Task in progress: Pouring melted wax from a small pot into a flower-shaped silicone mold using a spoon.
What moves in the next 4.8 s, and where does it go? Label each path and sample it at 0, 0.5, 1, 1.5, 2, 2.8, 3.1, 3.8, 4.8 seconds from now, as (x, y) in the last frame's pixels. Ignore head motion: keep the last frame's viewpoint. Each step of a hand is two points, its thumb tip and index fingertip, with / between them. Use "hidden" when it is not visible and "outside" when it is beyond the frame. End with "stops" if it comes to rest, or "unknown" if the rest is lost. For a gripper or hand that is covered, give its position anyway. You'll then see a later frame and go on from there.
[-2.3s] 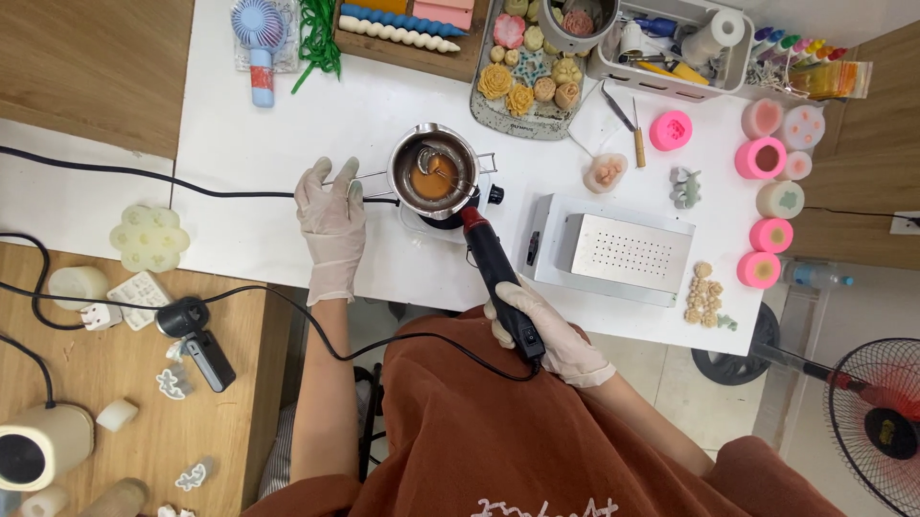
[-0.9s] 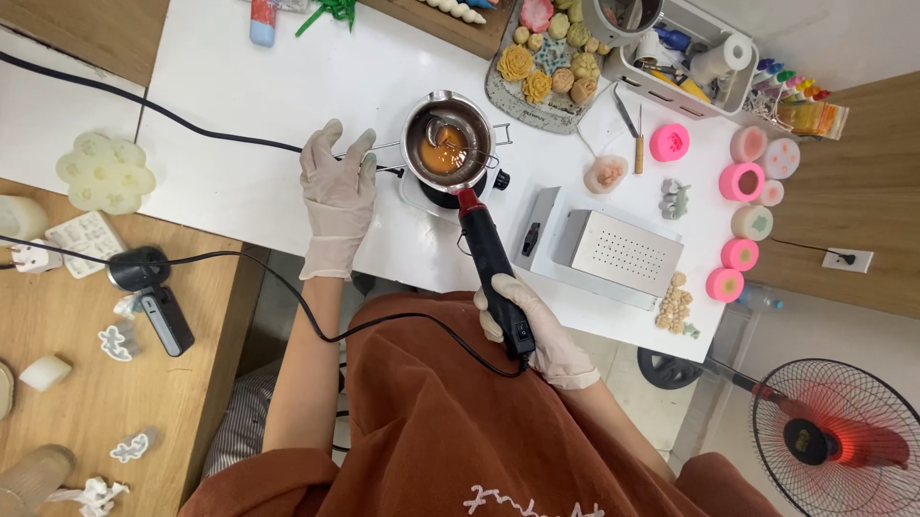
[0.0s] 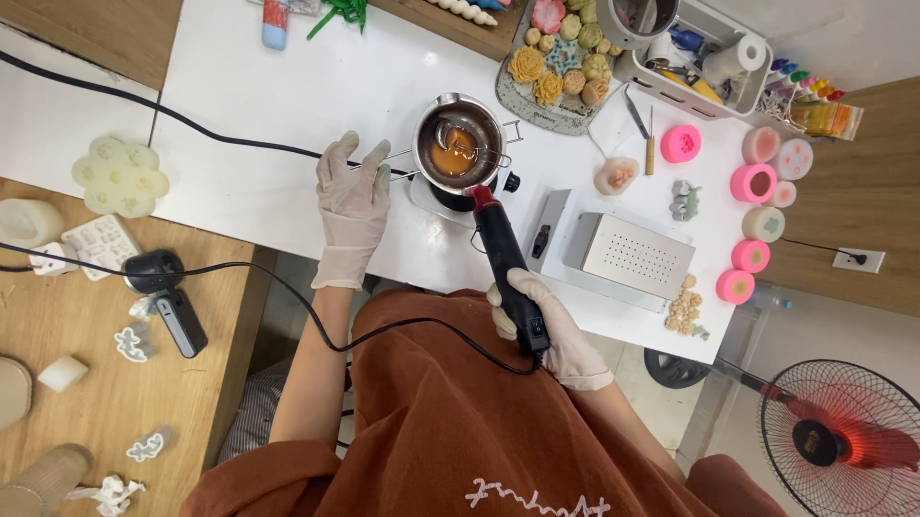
black heat gun with red nozzle: (509, 270) (504, 276) (502, 274) (507, 270) (510, 272) (520, 267) (536, 264) (543, 254) (533, 264)
left hand: (385, 175)/(388, 147) (401, 206)/(402, 192) (408, 212)/(408, 196) (414, 215)/(415, 200) (415, 215)/(416, 202) (390, 197)/(388, 189) (358, 153)/(333, 136) (343, 70)/(347, 67) (361, 64)/(364, 53)
right hand: (514, 273)/(498, 302) (510, 275)/(494, 309) (510, 274)/(494, 290) (512, 268)/(494, 283) (514, 270)/(496, 280) (525, 263)/(510, 290) (544, 263)/(524, 294) (553, 248)/(532, 260) (546, 252)/(527, 289)

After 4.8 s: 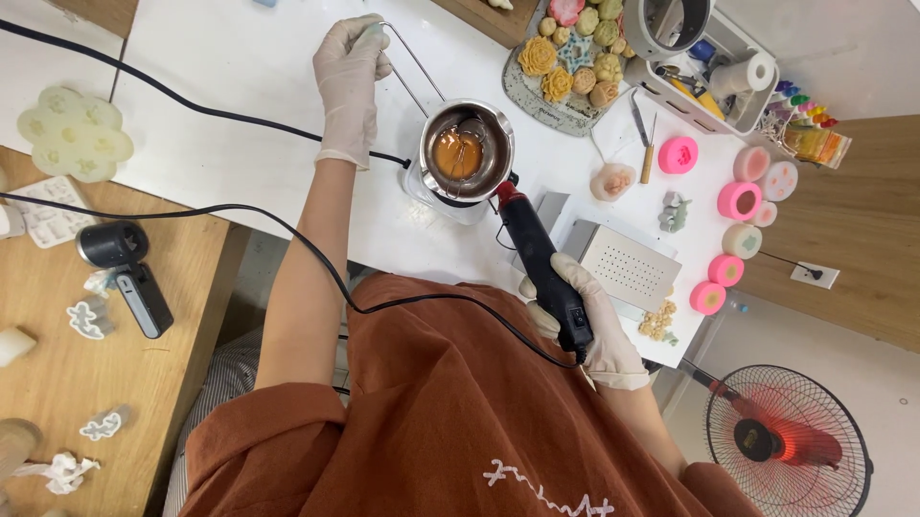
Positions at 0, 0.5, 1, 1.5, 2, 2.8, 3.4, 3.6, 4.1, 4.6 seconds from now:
black heat gun with red nozzle: (545, 267) (544, 267) (547, 264) (528, 282) (537, 273) (533, 286) (300, 298) (234, 290) (84, 369) (45, 299)
small steel pot with wire handle: (466, 151) (466, 150) (465, 151) (465, 150) (469, 145) (477, 165) (495, 172) stops
left hand: (379, 33)/(383, 21) (381, 32)/(385, 20) (380, 30)/(385, 20) (380, 31)/(384, 20) (374, 37)/(376, 27) (375, 223)/(381, 209) (340, 381)/(361, 338) (246, 477)/(279, 457) (95, 354)/(93, 346) (73, 292)/(60, 315)
right hand: (560, 256)/(536, 292) (564, 257)/(537, 268) (567, 254)/(538, 259) (549, 269)/(532, 286) (559, 258)/(538, 272) (551, 355)/(515, 280) (322, 430)/(300, 272) (265, 423)/(252, 253) (236, 462)/(145, 385) (346, 361)/(318, 300)

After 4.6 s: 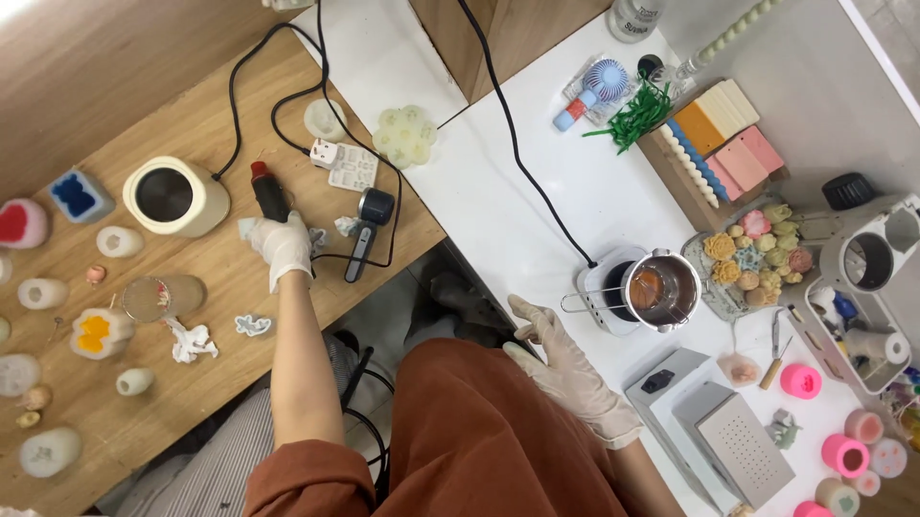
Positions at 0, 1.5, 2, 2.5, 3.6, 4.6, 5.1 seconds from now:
pink silicone flower mold: (799, 381) (812, 369) outside outside outside (658, 289) (640, 293)
right hand: (507, 354)/(513, 298) (797, 378)/(838, 373) outside outside outside (690, 305)/(682, 302) (663, 300)/(680, 290)

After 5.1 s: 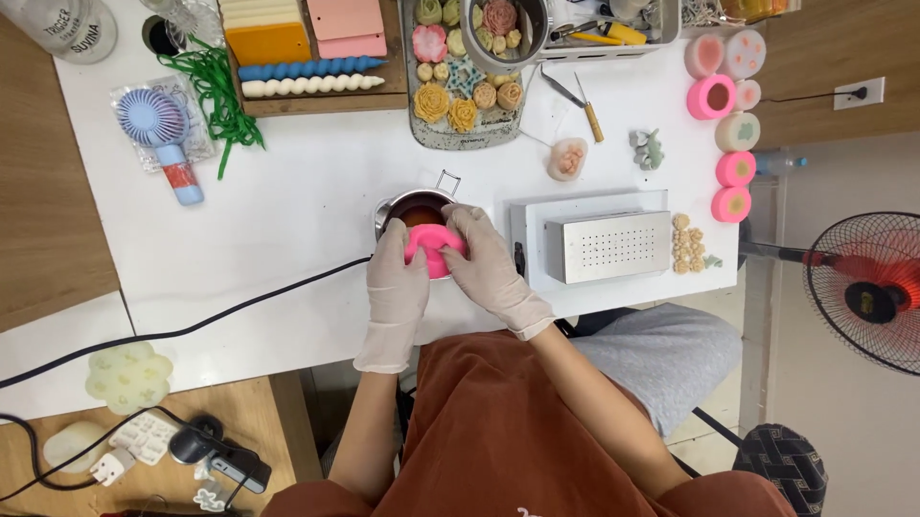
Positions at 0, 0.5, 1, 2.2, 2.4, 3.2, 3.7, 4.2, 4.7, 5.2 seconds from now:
pink silicone flower mold: (433, 248) (435, 245) (434, 246) (609, 428) (587, 440) (494, 362) (450, 290) (439, 285) (526, 438) outside
left hand: (419, 247)/(409, 232) (418, 247)/(409, 226) (418, 245)/(406, 225) (544, 418)/(582, 408) (548, 442)/(570, 429) (474, 355)/(477, 368) (429, 288)/(433, 275) (421, 286)/(423, 280) (506, 453)/(506, 448) outside
right hand: (445, 250)/(445, 226) (443, 248)/(452, 228) (443, 252)/(454, 226) (624, 440)/(660, 448) (589, 446)/(626, 454) (500, 377)/(498, 363) (449, 306)/(444, 273) (438, 302)/(441, 264) (548, 442)/(569, 442) outside

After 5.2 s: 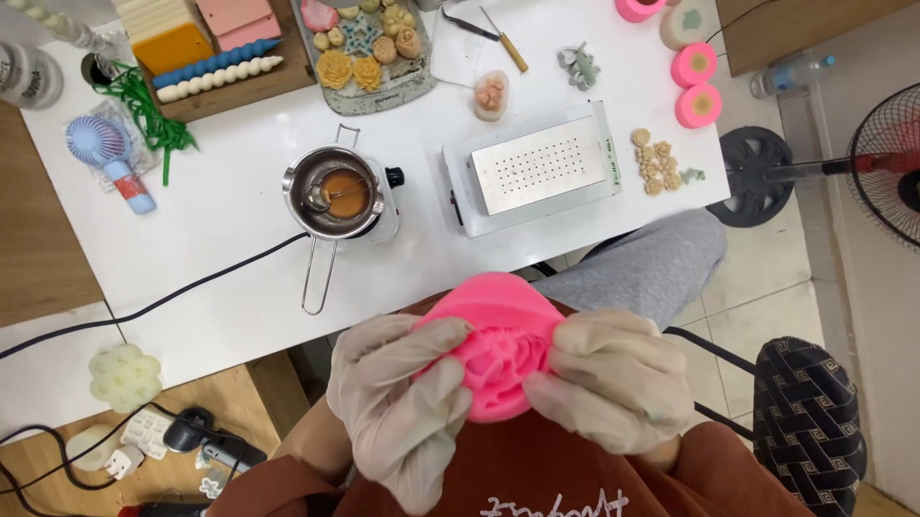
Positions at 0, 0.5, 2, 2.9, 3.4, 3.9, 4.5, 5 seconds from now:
small steel pot with wire handle: (333, 192) (333, 192) (333, 192) (333, 192) (333, 192) (333, 192) (375, 176) (480, 151)
small metal spoon: (322, 198) (322, 198) (322, 198) (322, 198) (322, 198) (322, 198) (322, 198) (467, 158)
pink silicone flower mold: (492, 346) (519, 222) (318, 189) (415, 215) (540, 198) (520, 179) (529, 182) (529, 182)
left hand: (466, 374)/(453, 361) (500, 241)/(512, 233) (314, 194)/(291, 185) (414, 227)/(404, 210) (470, 219)/(448, 167) (266, 254)/(301, 271) (340, 228)/(377, 262) (450, 231)/(450, 250)
right hand: (518, 371)/(530, 378) (537, 264)/(553, 218) (328, 198)/(336, 173) (422, 257)/(430, 165) (517, 234)/(563, 169) (504, 205)/(539, 153) (439, 183)/(457, 151) (522, 141)/(550, 118)

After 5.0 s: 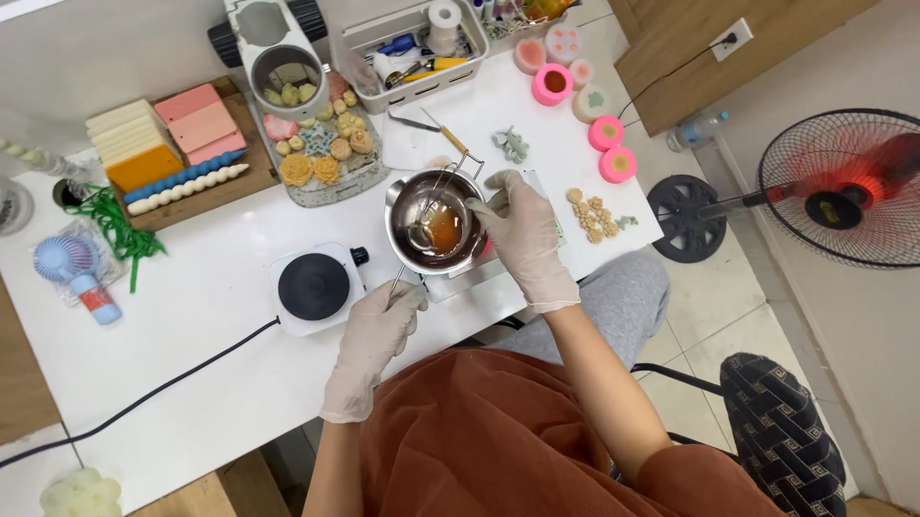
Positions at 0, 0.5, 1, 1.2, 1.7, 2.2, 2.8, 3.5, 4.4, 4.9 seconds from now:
small steel pot with wire handle: (437, 221) (475, 210) (468, 217) (464, 220) (454, 212) (449, 211) (445, 213) (431, 212) (405, 209) (409, 209)
small metal spoon: (428, 230) (540, 194) (502, 231) (491, 231) (467, 224) (473, 214) (473, 221) (491, 219) (486, 219) (479, 224)
left hand: (420, 292)/(423, 310) (451, 284)/(453, 303) (450, 287)/(451, 305) (447, 289)/(448, 308) (442, 286)/(442, 304) (440, 286)/(439, 301) (438, 286)/(438, 301) (428, 284)/(428, 301) (406, 281)/(407, 297) (410, 283)/(411, 299)
right hand: (470, 208)/(491, 187) (507, 176)/(524, 121) (478, 213)/(480, 198) (477, 225)/(472, 203) (472, 225)/(464, 209) (487, 216)/(483, 202) (502, 194)/(497, 197) (515, 189)/(507, 196) (522, 210)/(515, 207) (511, 234)/(505, 225)

